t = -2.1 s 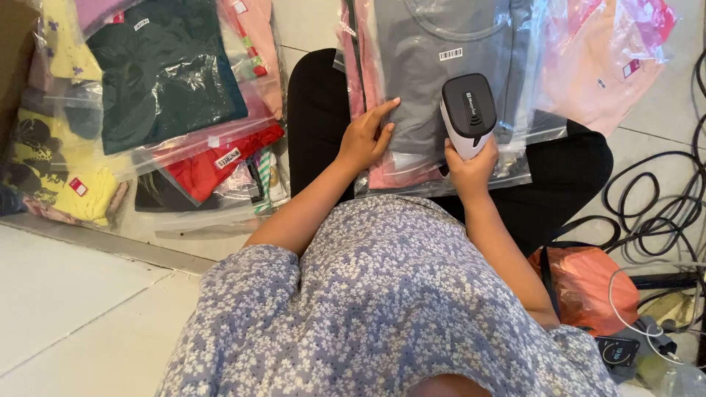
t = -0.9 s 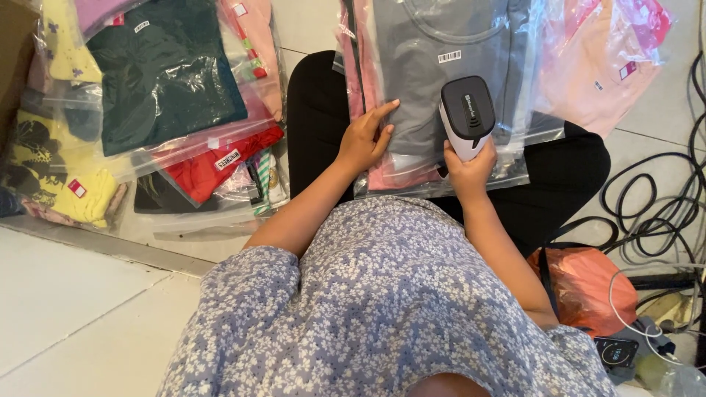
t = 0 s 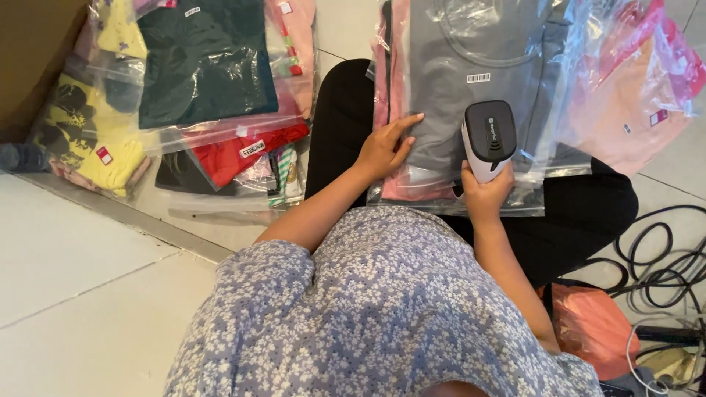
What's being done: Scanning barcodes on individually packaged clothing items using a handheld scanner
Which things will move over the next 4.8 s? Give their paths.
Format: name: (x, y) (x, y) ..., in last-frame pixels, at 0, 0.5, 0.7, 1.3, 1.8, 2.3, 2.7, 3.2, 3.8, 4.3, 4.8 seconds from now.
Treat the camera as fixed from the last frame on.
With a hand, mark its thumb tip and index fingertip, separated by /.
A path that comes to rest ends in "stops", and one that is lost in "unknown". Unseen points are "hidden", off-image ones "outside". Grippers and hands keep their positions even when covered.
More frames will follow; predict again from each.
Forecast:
black and white handheld barcode scanner: (489, 140) (496, 150) (490, 154) (507, 183) (487, 159) (480, 142) (477, 143) (473, 141) (572, 147) (570, 144) (490, 107)
dark green shirt in clear bag: (206, 62) (206, 62) (206, 62) (206, 62) (206, 62) (206, 62) (216, 52) (243, 36) (444, 65) (440, 70) (418, 78)
left hand: (410, 140)/(418, 119) (330, 123)/(327, 95) (319, 136)/(313, 112) (395, 85)/(390, 36) (376, 84)/(358, 38) (264, 103)/(226, 58) (257, 100)/(250, 65) (269, 51)/(274, 63) (434, 2)/outside (430, 45)/(426, 15) (339, 92)/(315, 81)
right hand: (468, 168)/(486, 148) (468, 183)/(480, 161) (473, 185)/(487, 161) (481, 212)/(496, 190) (466, 186)/(476, 173) (461, 170)/(471, 159) (456, 171)/(467, 157) (456, 169)/(468, 156) (535, 180)/(561, 150) (532, 175)/(553, 151) (461, 139)/(491, 109)

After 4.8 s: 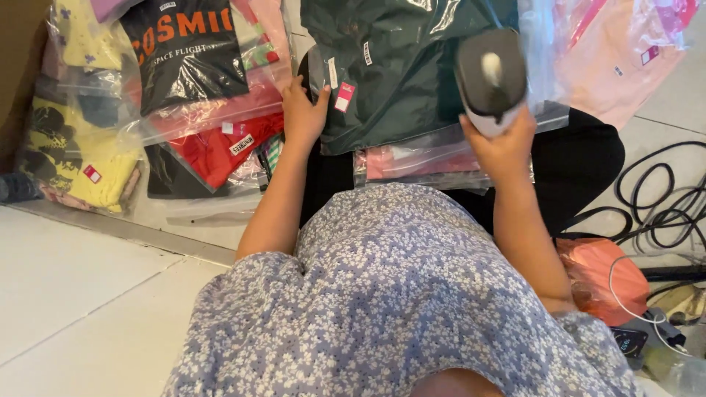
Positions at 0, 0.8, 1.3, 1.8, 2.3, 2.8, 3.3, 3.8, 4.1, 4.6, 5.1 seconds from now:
black and white handheld barcode scanner: (492, 84) (442, 152) (538, 116) (525, 123) (501, 86) (483, 93) (486, 98) (485, 99) (485, 100) (483, 101) (475, 108)
dark green shirt in clear bag: (408, 64) (462, 64) (479, 78) (463, 80) (461, 89) stops
left hand: (327, 86)/(301, 78) outside (442, 93)/(436, 53) (414, 127)/(420, 84) (415, 129)/(419, 90) stops
right hand: (463, 122)/(493, 86) (445, 186)/(453, 155) (508, 144)/(532, 127) (493, 152)/(517, 137) (476, 123)/(497, 99) (466, 126)/(491, 100) (468, 129)/(490, 110) (467, 130)/(489, 111) (467, 132)/(488, 111) (465, 131)/(487, 112) (458, 135)/(482, 114)

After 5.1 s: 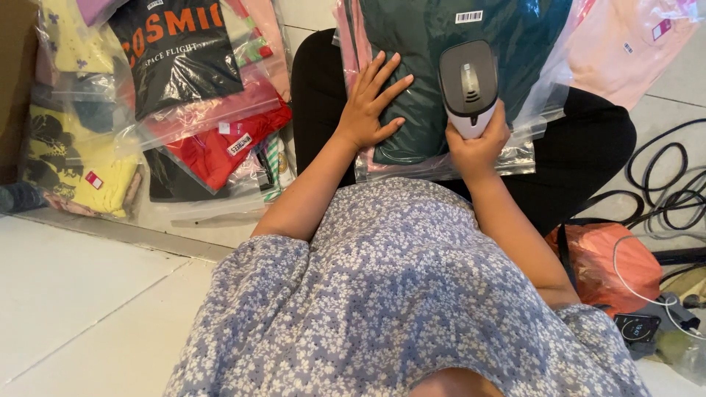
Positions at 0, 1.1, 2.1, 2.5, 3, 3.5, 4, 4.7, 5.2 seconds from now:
black and white handheld barcode scanner: (469, 89) (470, 90) (467, 90) (467, 89) (465, 88) (505, 80) (564, 82) (454, 99) (461, 102)
black COSMIC shirt in clear bag: (179, 51) (179, 51) (179, 51) (179, 51) (178, 66) (327, 85) (375, 46) (375, 60) (381, 45)
left hand: (409, 119)/(412, 79) (408, 119)/(412, 79) (299, 79)/(276, 34) (234, 119)/(220, 67) (240, 73)/(238, 54) (326, 45)/(353, 29) (464, 83)/(469, 43) (319, 69)/(284, 63) (300, 35)/(298, 19)
right hand: (452, 118)/(476, 95) (454, 120)/(477, 97) (451, 119)/(473, 99) (450, 119)/(473, 99) (448, 119)/(471, 98) (476, 113)/(512, 89) (523, 119)/(564, 86) (447, 135)/(465, 107) (452, 138)/(471, 110)

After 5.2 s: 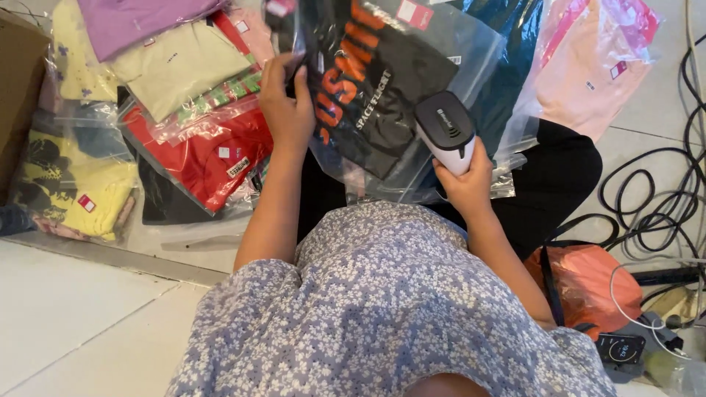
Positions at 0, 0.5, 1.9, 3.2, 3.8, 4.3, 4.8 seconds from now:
black and white handheld barcode scanner: (447, 131) (503, 119) (467, 123) (467, 151) (467, 124) (460, 132) (457, 131)
black COSMIC shirt in clear bag: (375, 83) (451, 85) (434, 103) (436, 108) (446, 82) (440, 91) (440, 91)
left hand: (302, 73)/(302, 59) (413, 50)/outside (424, 138)/(425, 99) (426, 130)/(415, 82) (436, 85)/(423, 33) (427, 97)/(417, 63) (426, 101)/(415, 69)
right hand: (440, 164)/(455, 139) (475, 151)/(504, 129) (445, 148)/(475, 121) (445, 174)/(474, 151) (448, 152)/(469, 130) (444, 156)/(470, 134) (442, 156)/(465, 135)

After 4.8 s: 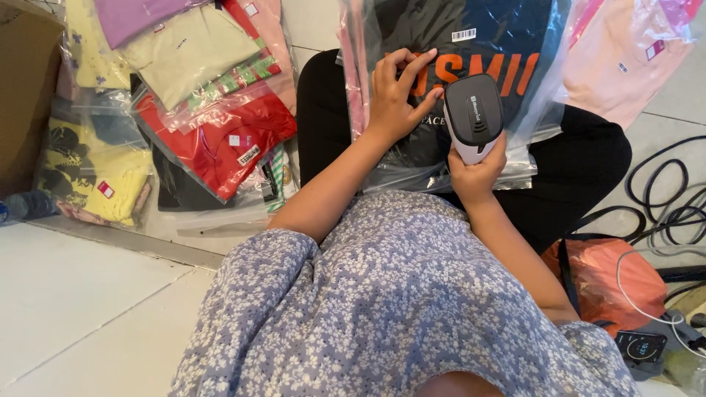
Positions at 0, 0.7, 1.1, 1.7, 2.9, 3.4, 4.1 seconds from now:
black and white handheld barcode scanner: (473, 119) (471, 115) (471, 116) (476, 118) (622, 131) (565, 121) (545, 101)
red shirt in clear bag: (215, 132) (215, 132) (215, 132) (203, 122) (442, 51) (449, 50) (481, 34)
left hand: (441, 87)/(430, 52) (416, 100)/(415, 67) (281, 143)/(249, 109) (238, 111)/(235, 108) outside (417, 105)/(453, 56) (570, 212)/(597, 155)
right hand: (456, 145)/(481, 123) (454, 142)/(478, 120) (453, 143)/(475, 123) (458, 145)/(487, 119) (579, 148)/(632, 130) (524, 148)/(568, 121) (521, 147)/(532, 131)

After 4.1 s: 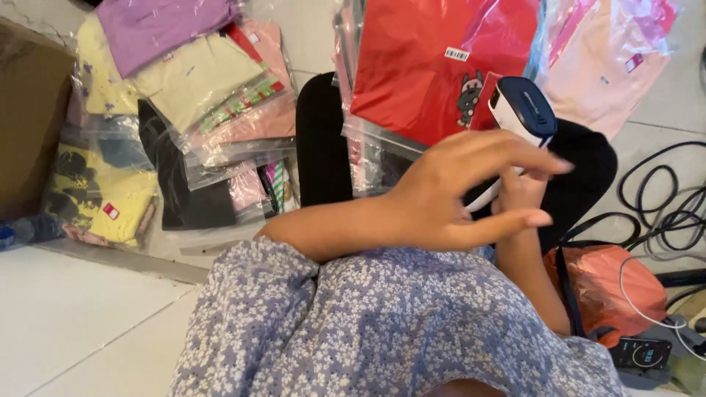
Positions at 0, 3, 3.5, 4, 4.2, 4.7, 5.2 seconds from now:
black and white handheld barcode scanner: (521, 116) (470, 121) (475, 107) (474, 109) (493, 115) (519, 135) (502, 158)
left hand: (540, 221)/(558, 168) (479, 188)/(478, 160) (479, 173)/(477, 142) (475, 178)/(475, 145) (484, 192)/(479, 148) (485, 191)/(487, 160) (453, 155)/(474, 122)

